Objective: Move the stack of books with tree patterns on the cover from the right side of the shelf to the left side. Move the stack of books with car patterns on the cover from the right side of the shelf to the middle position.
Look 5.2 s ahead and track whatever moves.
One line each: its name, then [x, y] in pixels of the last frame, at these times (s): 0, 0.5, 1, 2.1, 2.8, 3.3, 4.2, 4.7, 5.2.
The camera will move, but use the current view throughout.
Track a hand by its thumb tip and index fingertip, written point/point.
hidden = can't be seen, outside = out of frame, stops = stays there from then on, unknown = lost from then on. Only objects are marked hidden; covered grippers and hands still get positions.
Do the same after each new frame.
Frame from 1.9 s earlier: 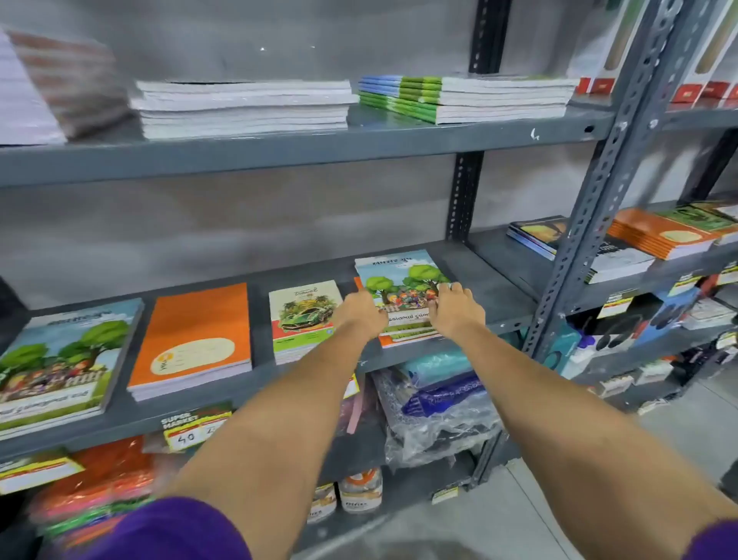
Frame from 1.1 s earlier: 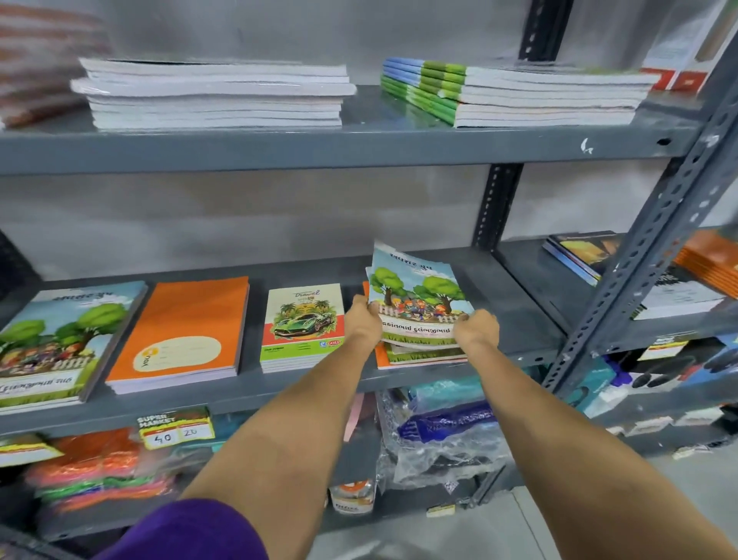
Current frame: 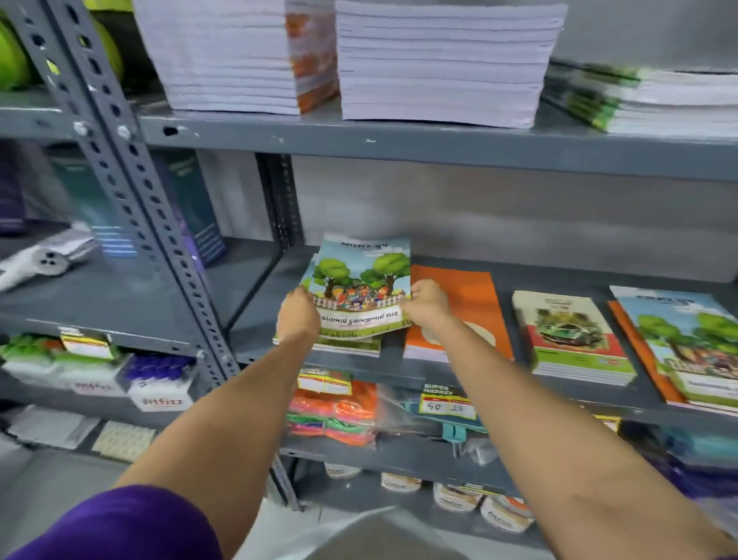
tree-cover notebooks: [361, 285] [344, 303] [328, 303] [328, 303] [328, 303] hidden hidden hidden hidden
tree-cover notebooks: [687, 344] [687, 344] [687, 344] [691, 331] [448, 276] [341, 303] [333, 306] stops
left hand: [302, 297]/[302, 301] [290, 318]/[286, 318] [445, 298]/[435, 289] [661, 319]/[637, 321] [400, 276]/[393, 282] [288, 299]/[285, 312] [391, 296]/[389, 295] [567, 311]/[559, 308] [664, 350]/[645, 345]
right hand: [398, 302]/[402, 304] [383, 323]/[387, 318] [518, 314]/[525, 316] outside [500, 304]/[500, 300] [379, 322]/[393, 320] [489, 308]/[496, 312] [668, 356]/[683, 349] [711, 366]/outside

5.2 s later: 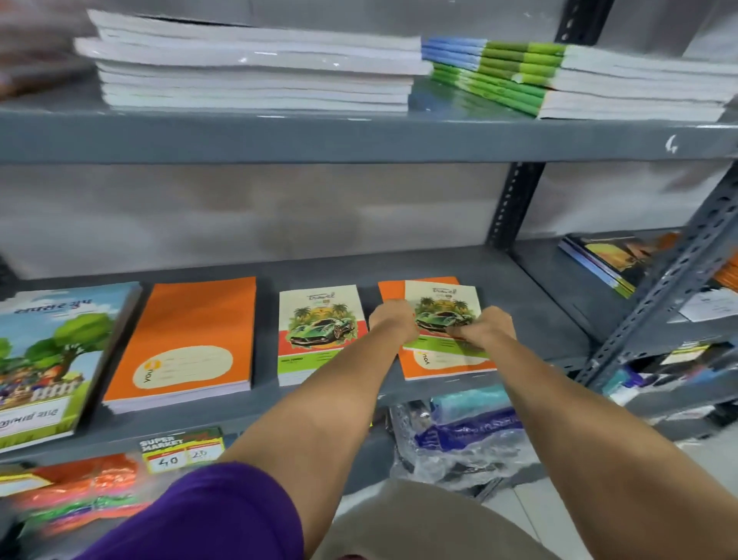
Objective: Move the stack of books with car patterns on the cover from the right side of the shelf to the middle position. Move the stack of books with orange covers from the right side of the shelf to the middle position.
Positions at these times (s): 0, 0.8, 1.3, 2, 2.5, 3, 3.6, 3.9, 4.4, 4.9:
car-cover notebooks: [444, 316] [354, 308] [331, 327] stops
orange notebook: [434, 341] [434, 341] [434, 341] [433, 323] [451, 309] [373, 273] [215, 324] [204, 334] [194, 337] [192, 336]
left hand: [410, 324]/[399, 321] [315, 312]/[303, 319] [295, 338]/[280, 325] [404, 348]/[397, 343] [415, 311]/[414, 306] [320, 284]/[323, 278] [146, 346]/[152, 344] [135, 356]/[135, 359] [81, 366]/[73, 363] [18, 380]/outside
right hand: [445, 330]/[473, 330] [365, 312]/[391, 319] [353, 328]/[384, 335] [459, 350]/[484, 339] [466, 342]/[499, 336] [405, 294]/[408, 304] [249, 331]/[266, 321] [240, 345]/[263, 342] [205, 343]/[226, 330] [105, 358]/[100, 372]

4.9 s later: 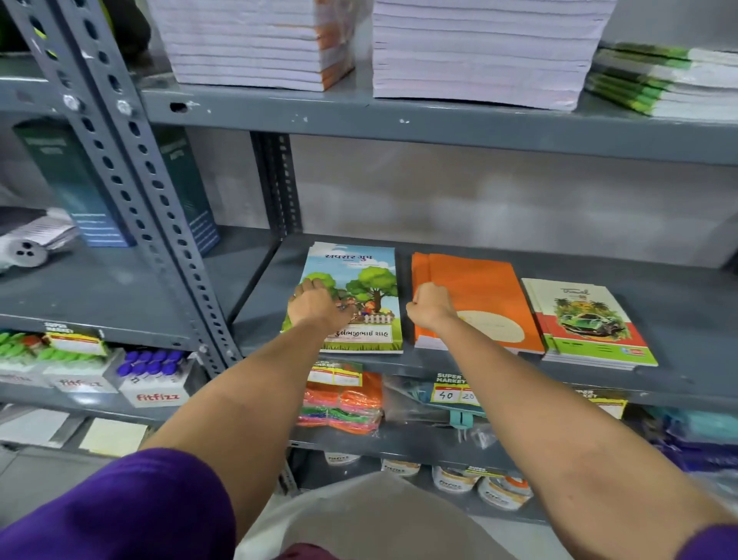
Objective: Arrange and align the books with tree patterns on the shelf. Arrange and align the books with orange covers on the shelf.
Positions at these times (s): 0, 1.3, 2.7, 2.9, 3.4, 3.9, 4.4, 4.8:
left hand: [353, 306]/[315, 285] [317, 355]/[316, 279] [309, 345]/[292, 299] [309, 345]/[295, 293] [309, 350]/[296, 320] [307, 351]/[298, 321] [349, 343]/[339, 278] [438, 355]/[409, 304]
right hand: [413, 303]/[418, 313] [364, 359]/[378, 295] [363, 349]/[374, 297] [363, 351]/[387, 295] [353, 351]/[385, 327] [356, 354]/[383, 329] [395, 333]/[414, 314] [468, 346]/[500, 303]

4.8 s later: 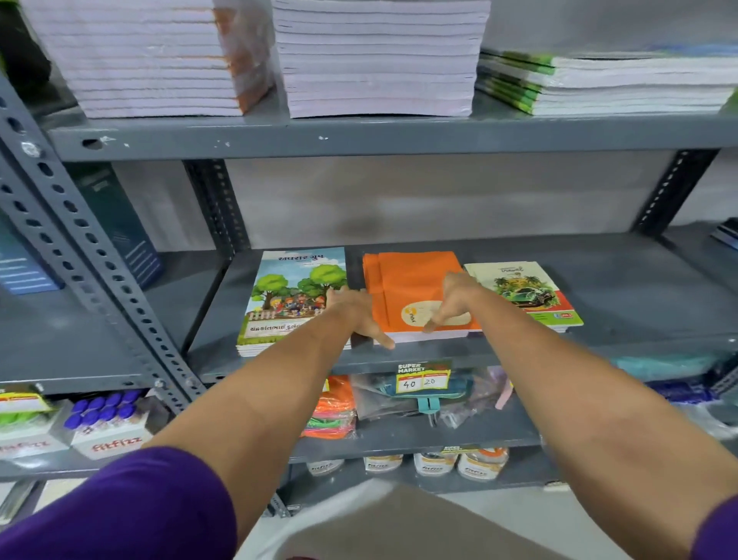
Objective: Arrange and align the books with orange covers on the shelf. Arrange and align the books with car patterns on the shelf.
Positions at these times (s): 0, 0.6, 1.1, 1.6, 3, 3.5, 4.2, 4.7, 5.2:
left hand: [395, 347]/[363, 304] [408, 343]/[375, 311] [409, 347]/[373, 318] [408, 344]/[396, 302] [406, 348]/[382, 295] [437, 337]/[416, 291] [492, 291]/[479, 298] [477, 299]/[482, 303] [503, 293]/[483, 301]
right hand: [421, 335]/[446, 290] [438, 343]/[452, 296] [442, 344]/[444, 294] [444, 340]/[438, 290] [445, 346]/[443, 286] [490, 316]/[486, 305] [551, 293]/[562, 291] [537, 294]/[548, 300] [537, 297]/[541, 292]

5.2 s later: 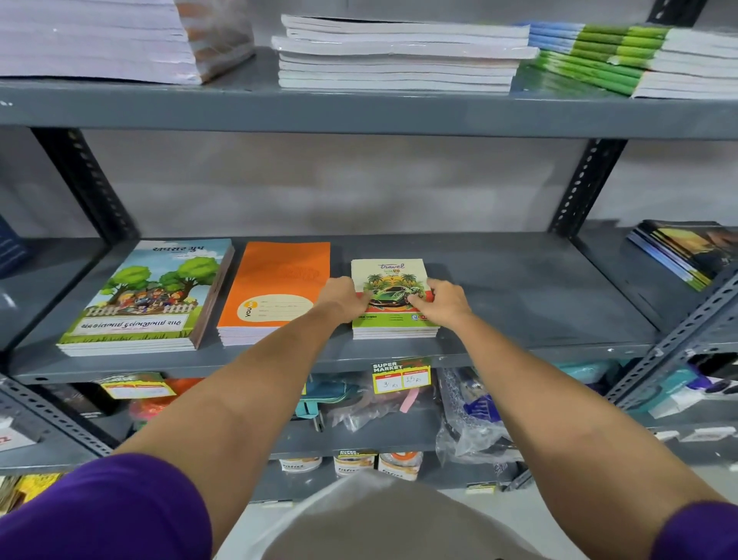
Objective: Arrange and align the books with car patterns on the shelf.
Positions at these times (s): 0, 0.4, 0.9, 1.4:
left hand: [372, 293]/[355, 301] [376, 333]/[362, 293] [377, 330]/[362, 292] [376, 338]/[362, 297]
right hand: [410, 298]/[421, 292] [421, 330]/[416, 292] [421, 328]/[417, 291] [421, 342]/[417, 292]

